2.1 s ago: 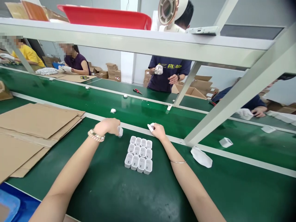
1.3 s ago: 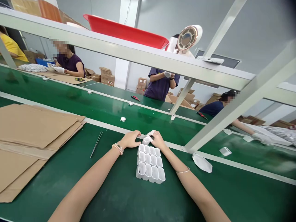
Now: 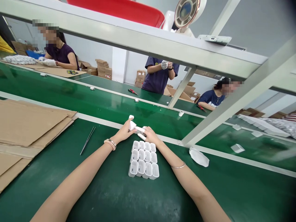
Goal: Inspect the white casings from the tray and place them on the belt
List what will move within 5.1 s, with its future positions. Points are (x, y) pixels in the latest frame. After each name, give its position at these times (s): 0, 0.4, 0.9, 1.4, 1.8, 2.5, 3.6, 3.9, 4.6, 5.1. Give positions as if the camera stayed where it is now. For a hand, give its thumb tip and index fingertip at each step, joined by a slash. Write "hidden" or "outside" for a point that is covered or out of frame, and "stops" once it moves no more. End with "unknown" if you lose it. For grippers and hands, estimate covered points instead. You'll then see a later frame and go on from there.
small white insert module: (131, 117) (131, 117) (131, 117) (131, 117) (131, 117) (145, 126) (139, 130) stops
left hand: (136, 129)/(133, 118) (131, 129)/(132, 123) (133, 129)/(132, 123) (133, 129)/(133, 124) (134, 129)/(133, 124) (131, 133)/(134, 127) stops
right hand: (138, 135)/(139, 133) (143, 128)/(145, 120) (141, 129)/(146, 119) (147, 125)/(148, 118) (143, 127)/(144, 123) (142, 127)/(146, 120) (138, 133)/(138, 125) (138, 133)/(137, 126) (137, 134)/(137, 128) (137, 134)/(135, 128)

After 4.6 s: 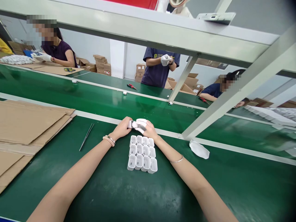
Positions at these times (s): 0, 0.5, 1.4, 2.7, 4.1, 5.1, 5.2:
white plastic casing: (130, 125) (131, 125) (131, 123) (136, 126) (172, 122) stops
small white insert module: (135, 125) (134, 125) (134, 123) (141, 126) hidden hidden hidden
left hand: (130, 128)/(133, 122) (130, 128)/(133, 123) (132, 127)/(132, 120) (133, 129)/(136, 117) (136, 138)/(128, 142) (127, 146)/(124, 145) (127, 148)/(124, 146)
right hand: (136, 129)/(135, 123) (136, 129)/(134, 123) (135, 131)/(132, 123) (135, 131)/(134, 120) (140, 125)/(136, 127) (137, 132)/(133, 131) (137, 132)/(133, 131)

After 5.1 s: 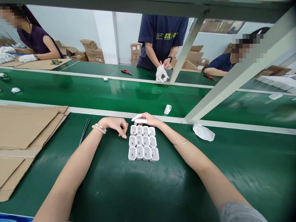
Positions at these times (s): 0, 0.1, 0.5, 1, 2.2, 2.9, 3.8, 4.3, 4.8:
white plastic casing: (134, 129) (134, 129) (134, 129) (134, 129) (134, 129) (134, 129) (134, 129) (133, 128) (134, 116)
white plastic casing: (140, 130) (140, 130) (140, 130) (140, 130) (140, 130) (140, 130) (140, 130) (140, 130) (140, 117)
cluster of white casings: (143, 144) (143, 144) (143, 144) (143, 144) (143, 144) (142, 144) (142, 143) (143, 142) (143, 130)
left hand: (126, 139)/(123, 137) (127, 140)/(123, 139) (130, 138)/(124, 139) (130, 137)/(128, 139) (133, 134)/(128, 138) (134, 112)/(140, 119) (138, 115)/(146, 125) (125, 127)/(129, 121) (129, 119)/(130, 112)
right hand: (135, 122)/(131, 121) (135, 122)/(131, 121) (136, 127)/(131, 123) (136, 127)/(134, 126) (135, 124)/(133, 124) (139, 164)/(138, 142) (138, 163)/(150, 130) (155, 139)/(158, 126) (154, 124)/(157, 113)

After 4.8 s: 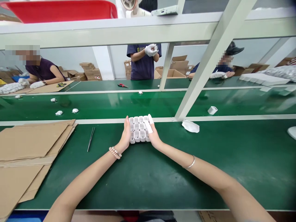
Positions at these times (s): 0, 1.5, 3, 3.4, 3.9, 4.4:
small white insert module: (75, 110) (75, 110) (75, 110) (97, 109) (112, 115) (114, 115)
left hand: (127, 122)/(128, 117) (128, 127)/(128, 127) (130, 129)/(128, 124) (128, 126)/(126, 120) (127, 124)/(125, 117) (127, 124)/(126, 117)
right hand: (146, 122)/(149, 115) (149, 122)/(151, 121) (105, 113)/(103, 110) (115, 112)/(115, 106) (132, 122)/(129, 115) (133, 122)/(129, 116)

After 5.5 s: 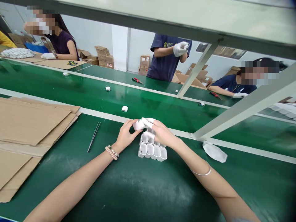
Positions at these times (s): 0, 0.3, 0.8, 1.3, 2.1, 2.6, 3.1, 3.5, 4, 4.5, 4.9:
white plastic casing: (138, 125) (139, 126) (145, 126) (143, 127) (153, 131) (177, 120) (201, 127) stops
white plastic casing: hidden hidden hidden hidden hidden (150, 131) (145, 130) (142, 127) (137, 128) (134, 130) (135, 131)
small white insert module: (124, 109) (124, 109) (124, 109) (124, 109) (124, 109) (124, 109) (150, 115) (167, 119) (159, 118) (145, 130) (143, 131)
left hand: (141, 130)/(139, 121) (142, 130)/(139, 122) (142, 130)/(138, 121) (141, 130)/(138, 121) (143, 132)/(140, 123) (139, 133)/(149, 130) (140, 133)/(144, 134) (140, 130)/(140, 128) (138, 130)/(139, 127) (135, 130)/(136, 127) (137, 131)/(136, 127)
right hand: (147, 132)/(141, 121) (145, 134)/(139, 123) (144, 134)/(140, 124) (145, 134)/(142, 127) (141, 132)/(142, 121) (170, 118)/(171, 117) unknown

